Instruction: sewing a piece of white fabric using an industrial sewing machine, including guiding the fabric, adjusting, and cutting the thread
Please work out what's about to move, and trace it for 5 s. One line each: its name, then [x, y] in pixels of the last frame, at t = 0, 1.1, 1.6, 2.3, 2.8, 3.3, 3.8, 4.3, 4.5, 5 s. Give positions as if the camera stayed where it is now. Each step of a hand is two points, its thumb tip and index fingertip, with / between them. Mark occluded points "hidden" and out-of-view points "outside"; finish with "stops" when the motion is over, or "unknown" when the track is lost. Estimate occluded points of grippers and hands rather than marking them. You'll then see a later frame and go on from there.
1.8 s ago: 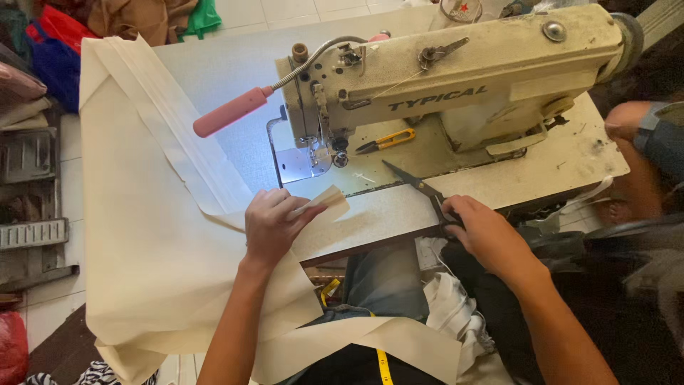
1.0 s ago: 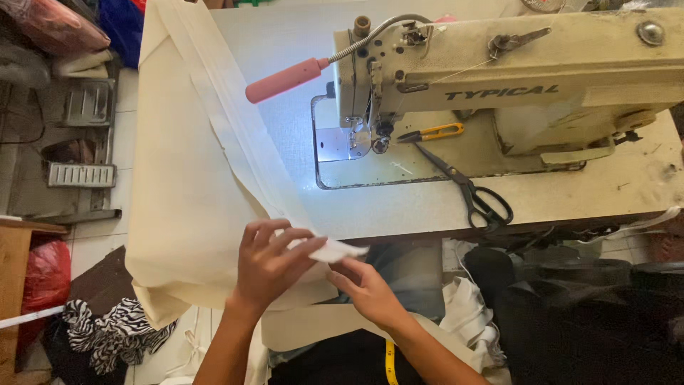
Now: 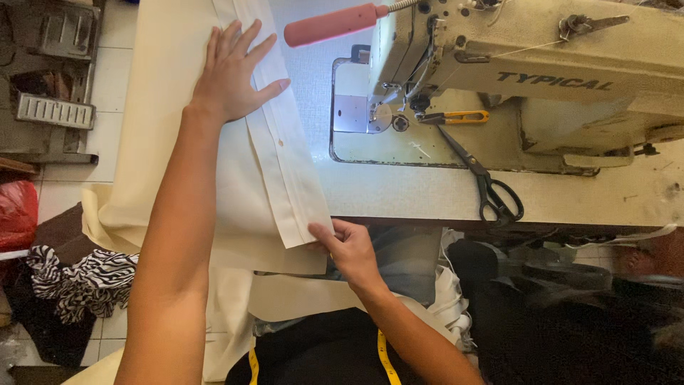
white fabric piece: [230, 160] [235, 165] [228, 173] [194, 135] [175, 157] [192, 175] [151, 207] [199, 236] [154, 246] [181, 136]
left hand: [286, 83]/[275, 36] [290, 83]/[278, 37] [268, 73]/[262, 62] [291, 210]/[302, 197] [327, 239]/[275, 171] [225, 224]/[221, 254] [283, 212]/[263, 204] [193, 230]/[204, 223] [80, 217]/[95, 236] [247, 89]/[234, 75]
right hand: [312, 227]/[308, 230] [321, 236]/[316, 233] [313, 272]/[311, 255] [325, 271]/[317, 264] [329, 204]/[339, 192] [315, 165]/[329, 159] [306, 190]/[316, 185] [256, 155]/[253, 132] [175, 180]/[184, 148] [312, 127]/[328, 117]

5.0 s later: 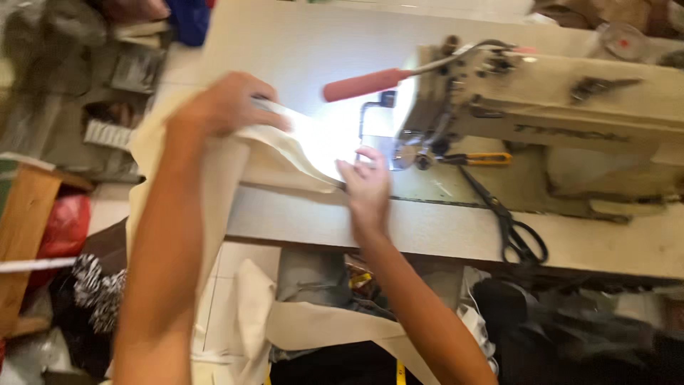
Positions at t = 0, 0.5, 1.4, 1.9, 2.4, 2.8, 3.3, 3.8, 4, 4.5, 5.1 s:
white fabric piece: [230, 166] [251, 176] [261, 178] [261, 178] [262, 175] [257, 175] [255, 175] [249, 178] [250, 178] [247, 177] [243, 174]
left hand: [288, 129]/[278, 116] [401, 184]/[393, 176] [392, 159]/[390, 161] [390, 153]/[394, 153] [393, 167]/[397, 165] [395, 164]/[395, 162] [393, 164]/[393, 163] [394, 156]/[387, 157] [390, 157]/[383, 155] [388, 155]/[380, 157] [388, 147]/[382, 148]
right hand: [342, 162]/[357, 153] [402, 189]/[418, 173] [394, 188]/[397, 186] [398, 185]/[399, 182] [408, 170]/[404, 171] [410, 171]/[407, 170] [417, 164]/[415, 160] [413, 165]/[416, 168] [412, 167]/[418, 168] [408, 165]/[411, 163] [410, 157]/[416, 158]

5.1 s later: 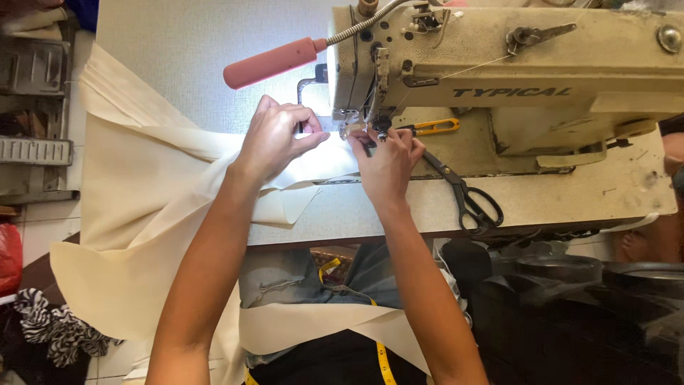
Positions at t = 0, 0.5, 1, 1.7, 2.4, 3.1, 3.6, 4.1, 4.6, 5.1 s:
white fabric piece: [160, 190] [165, 187] [166, 187] [160, 189] [161, 190] [163, 190] [170, 188] [174, 187] stops
left hand: [325, 134]/[319, 137] [327, 136]/[320, 136] [327, 135]/[319, 135] [323, 138]/[316, 138] [328, 141]/[314, 140] [347, 189]/[345, 163] [331, 161]/[331, 156] [322, 161]/[321, 157] [328, 159]/[332, 156] [335, 162]/[337, 160]
right hand: [354, 141]/[361, 141] [353, 141]/[361, 139] [353, 140]/[360, 140] [352, 141]/[363, 145] outside [438, 183]/[441, 172] [350, 167]/[349, 144] [350, 156]/[344, 144] [352, 159]/[344, 155] [352, 162]/[347, 160]

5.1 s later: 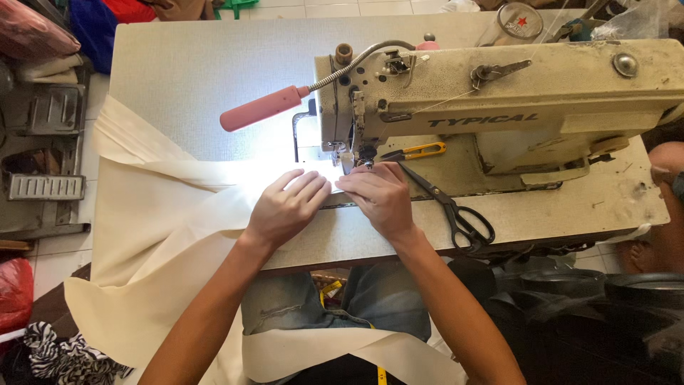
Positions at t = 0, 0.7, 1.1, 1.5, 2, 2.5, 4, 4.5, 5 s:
white fabric piece: [176, 219] [177, 216] [175, 217] [175, 213] [174, 213] [169, 214] [172, 202] stops
left hand: [325, 189]/[327, 187] [327, 200]/[330, 194] [325, 196]/[327, 191] [322, 192]/[324, 187] [316, 191]/[328, 180] [315, 195]/[329, 188] [313, 176]/[326, 166] [316, 174]/[324, 170] [325, 170]/[324, 166]
right hand: [342, 189]/[337, 187] [345, 198]/[339, 197] [342, 195]/[339, 194] [340, 194]/[339, 189] [523, 178]/[517, 171] [515, 182]/[513, 172] [518, 180]/[518, 168] stops

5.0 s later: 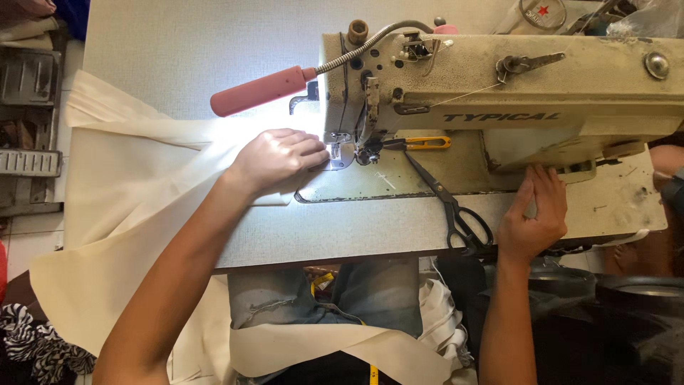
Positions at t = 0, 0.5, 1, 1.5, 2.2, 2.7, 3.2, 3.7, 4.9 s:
white fabric piece: [160, 187] [159, 186] [152, 189] [150, 205] [138, 245] [137, 252] [136, 254] [137, 251] [148, 253]
yellow thread snips: [420, 143] [420, 143] [420, 143] [420, 143] [420, 143] [357, 169] [312, 177] [347, 173] [401, 169]
left hand: [326, 161]/[325, 157] [319, 158]/[326, 153] [326, 148]/[321, 143] [315, 149]/[314, 124] [255, 166]/[245, 143] [247, 165]/[250, 159] [246, 168]/[249, 160] [248, 168]/[251, 162] [253, 170]/[256, 164]
right hand: [530, 182]/[529, 169] [522, 183]/[524, 174] [536, 184]/[534, 172] outside [420, 164]/[425, 155] [374, 175]/[374, 166] [309, 188]/[316, 175] [343, 181]/[356, 181] [317, 237]/[330, 185]

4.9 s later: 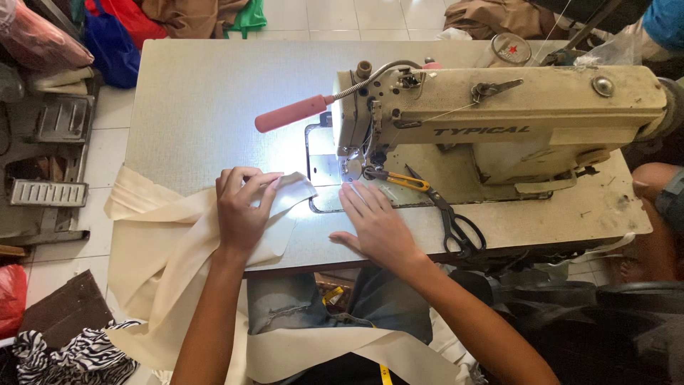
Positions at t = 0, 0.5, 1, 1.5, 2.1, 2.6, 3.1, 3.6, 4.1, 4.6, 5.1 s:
white fabric piece: [187, 251] [187, 251] [183, 254] [178, 254] [184, 262] [194, 301] [160, 296] [212, 292] [264, 267] [229, 335] [239, 322]
left hand: [275, 182]/[277, 177] [275, 182]/[277, 177] [274, 182]/[276, 178] [276, 184]/[279, 178] [266, 193]/[266, 180] [196, 256]/[191, 255] [220, 261]/[231, 257] [169, 317]/[138, 291] [280, 314]/[233, 299] [99, 381]/[113, 349] [145, 346]/[162, 347]
right hand: [329, 240]/[340, 195] [330, 237]/[340, 197] [351, 191]/[373, 179] [332, 215]/[334, 189] [272, 230]/[274, 207] [251, 246]/[250, 214] [185, 257]/[151, 212] [258, 206]/[244, 190] [300, 175]/[302, 166] [325, 255]/[314, 257] [345, 241]/[334, 230]

